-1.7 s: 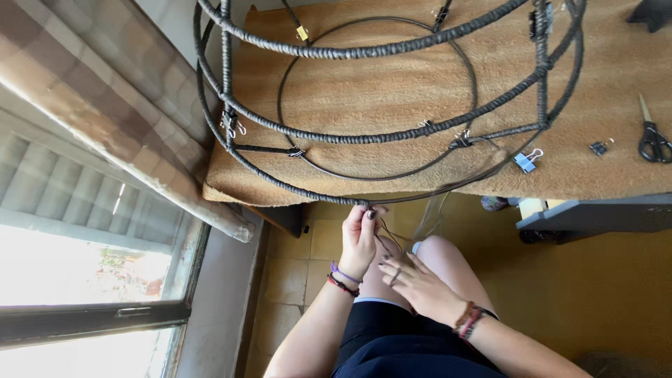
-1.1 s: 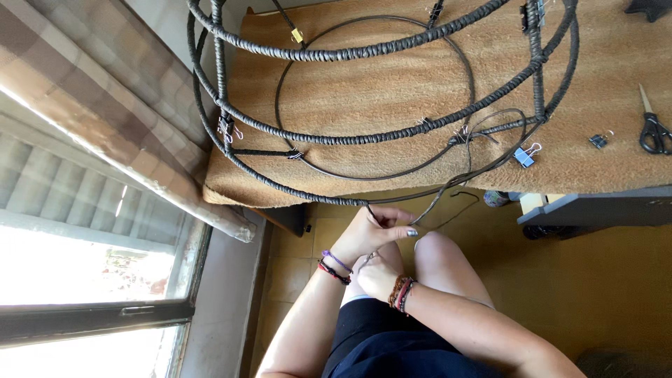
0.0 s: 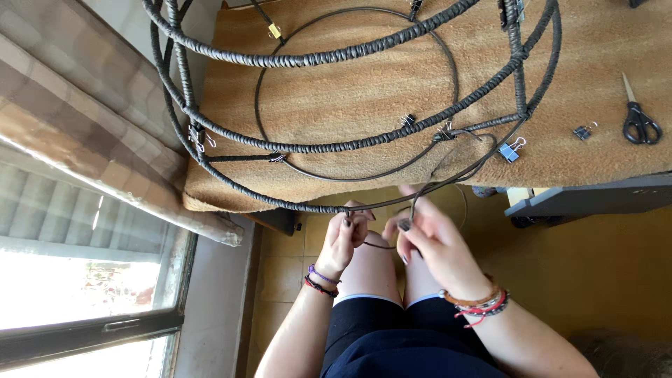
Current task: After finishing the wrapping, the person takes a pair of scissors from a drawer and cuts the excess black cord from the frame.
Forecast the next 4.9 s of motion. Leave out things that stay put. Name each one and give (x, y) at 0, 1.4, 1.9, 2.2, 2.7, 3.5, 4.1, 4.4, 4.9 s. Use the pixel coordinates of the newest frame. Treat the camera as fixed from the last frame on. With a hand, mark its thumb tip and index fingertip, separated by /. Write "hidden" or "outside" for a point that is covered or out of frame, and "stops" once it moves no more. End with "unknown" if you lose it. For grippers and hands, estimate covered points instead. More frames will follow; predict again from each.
black cord: (414, 205) (403, 252) (360, 218) (350, 228) (349, 268) (306, 270) (372, 234) (338, 166) (334, 289)
left hand: (345, 215)/(373, 221) (314, 213)/(334, 211) (317, 210)/(331, 214) (318, 208)/(332, 210) (319, 216)/(333, 212) (292, 230)/(330, 214) (337, 210)/(353, 213) (336, 135)/(338, 142) (313, 219)/(335, 214)
right hand: (402, 225)/(399, 186) (376, 275)/(384, 281) (398, 179)/(379, 193) (365, 189)/(356, 209) (364, 287)/(372, 269) (288, 355)/(278, 347) (406, 263)/(399, 235) (319, 195)/(326, 204) (342, 330)/(348, 335)

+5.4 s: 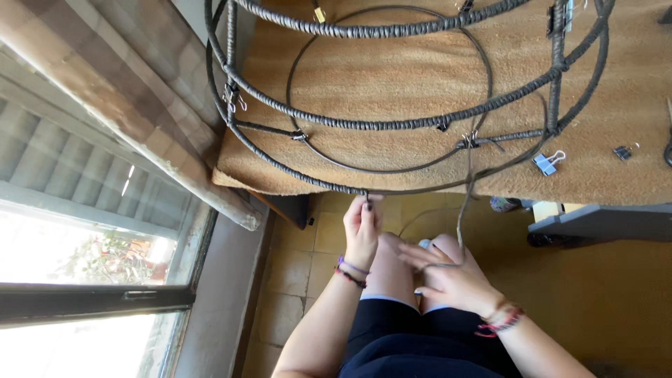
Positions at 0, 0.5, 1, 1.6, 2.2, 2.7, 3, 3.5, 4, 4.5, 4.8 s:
black cord: (460, 236) (389, 146) (389, 263) (413, 239) (385, 229) (436, 231) (391, 250) (393, 162) (437, 234) (401, 222) (392, 164)
left hand: (368, 202)/(382, 201) (402, 119)/(405, 128) (363, 217)/(378, 221) (378, 199)/(391, 208) (367, 192)/(373, 206) (371, 203)/(383, 218) (371, 214)/(378, 233) (397, 144)/(420, 144) (379, 203)/(397, 207) (374, 207)/(388, 212) (404, 165)/(404, 167)
right hand: (414, 291)/(397, 257) (365, 184)/(368, 183) (412, 300)/(407, 300) (456, 206)/(447, 175) (387, 295)/(375, 284) (530, 216)/(531, 234) (422, 219)/(410, 192) (387, 181)/(389, 193) (541, 219)/(516, 237) (432, 201)/(415, 185) (386, 182)/(390, 188)

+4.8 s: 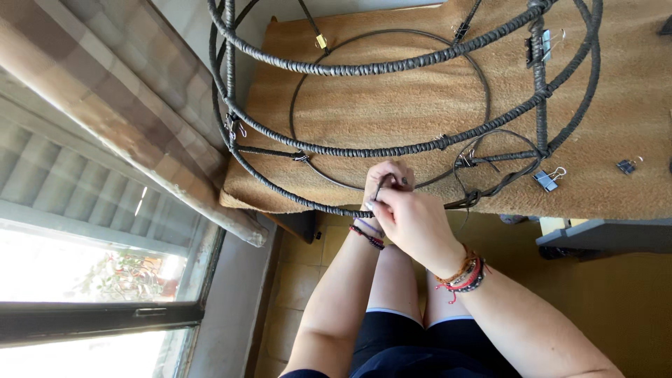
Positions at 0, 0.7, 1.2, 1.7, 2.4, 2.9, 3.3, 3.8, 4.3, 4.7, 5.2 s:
black cord: (384, 183) (421, 252) (472, 195) (387, 220) (413, 232) (405, 230) (404, 227) (397, 219) (397, 233) (454, 198) (463, 208)
black binder clip: (444, 139) (444, 139) (444, 139) (444, 139) (444, 139) (427, 157) (409, 177) (375, 214) (368, 216) stops
left hand: (397, 182)/(399, 184) (371, 221)/(389, 228) (384, 198)/(397, 204) (357, 216)/(391, 203) (374, 224)/(388, 234) (374, 222)/(377, 214) (373, 217)/(383, 227) (378, 227)/(386, 234) (373, 229)/(381, 231) (354, 252)/(346, 248) (405, 244)/(426, 228)
right hand: (376, 202)/(380, 207) (496, 241)/(490, 271) (390, 208)/(398, 217) (377, 226)/(373, 233) (418, 237)/(405, 239) (433, 140)/(437, 128) (410, 147)/(415, 148) (369, 219)/(362, 202) (404, 237)/(401, 220) (522, 159)/(512, 183) (463, 311)/(446, 285)

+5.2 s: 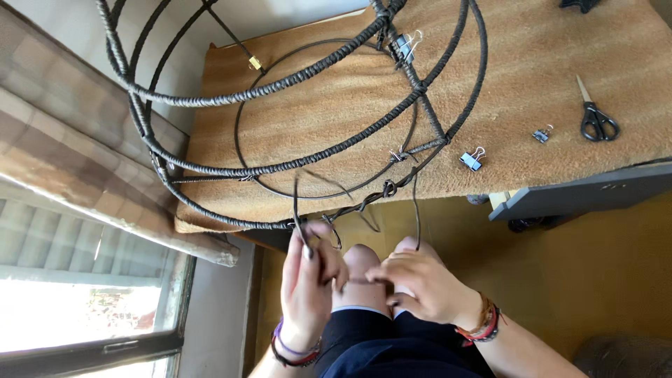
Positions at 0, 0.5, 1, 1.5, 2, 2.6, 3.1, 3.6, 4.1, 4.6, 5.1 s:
black cord: (368, 205) (363, 207) (365, 205) (392, 194) (367, 203) (389, 194) (371, 204) (376, 207) (370, 205) (352, 205) (389, 197)
left hand: (309, 247)/(329, 230) (343, 279)/(341, 292) (350, 254)/(366, 246) (350, 216)/(373, 204) (340, 286)/(349, 233) (375, 229)/(379, 210) (386, 304)/(397, 289) (349, 264)/(367, 262) (405, 263)/(405, 242) (383, 299)/(391, 316) (398, 223)/(397, 199)
right hand: (383, 300)/(369, 277) (397, 290)/(381, 292) (426, 186)/(427, 180) (388, 282)/(384, 265) (388, 306)/(380, 303) (401, 200)/(409, 200) (401, 295)/(381, 295) (402, 261)/(389, 254) (446, 228)/(407, 220) (416, 282)/(374, 273) (417, 287)/(400, 271)

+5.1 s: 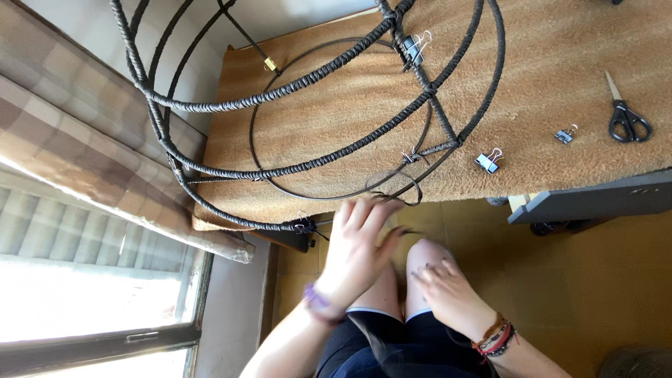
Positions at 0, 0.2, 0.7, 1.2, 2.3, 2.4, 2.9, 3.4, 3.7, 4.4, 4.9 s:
black cord: (399, 200) (412, 232) (383, 205) (374, 217) (369, 233) (365, 241) (367, 237) (348, 240) (329, 244) (342, 249) (332, 254)
left hand: (404, 228)/(403, 204) (415, 193)/(405, 180) (383, 222)/(361, 195) (422, 285)/(400, 239) (373, 280)/(373, 279) (368, 285)/(368, 267) (387, 312)/(390, 306) (379, 319)/(376, 312) (330, 294)/(336, 304) (341, 282)/(345, 278) (322, 237)/(334, 253)
right hand: (427, 291)/(411, 274) (433, 259)/(425, 249) (412, 280)/(404, 274) (388, 264)/(388, 239) (421, 232)/(383, 222) (389, 251)/(370, 232) (404, 289)/(376, 250) (404, 269)/(371, 269) (379, 287)/(364, 267) (394, 263)/(376, 250) (292, 226)/(293, 214)

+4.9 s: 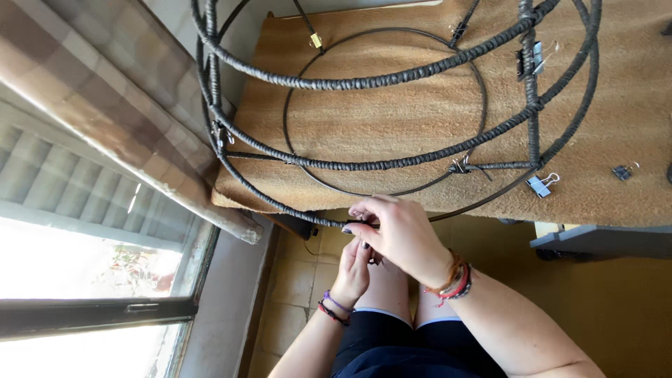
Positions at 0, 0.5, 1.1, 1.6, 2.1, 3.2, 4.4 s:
black cord: (373, 258) (367, 243) (366, 188) (396, 253) (400, 248) (384, 246) (382, 261)
black binder clip: (364, 223) (412, 179) (398, 165) stops
left hand: (364, 239)/(374, 258) (370, 247)/(377, 272) (360, 179)/(382, 177) (375, 243)/(386, 266) (379, 233)/(379, 261) (354, 240)/(367, 235) (392, 286)/(403, 278)
right hand: (350, 227)/(352, 214) (399, 178)/(406, 162) (367, 209)/(366, 214) (397, 326)/(389, 324) (501, 282)/(493, 232) (395, 298)/(387, 283) (424, 289)/(416, 291)

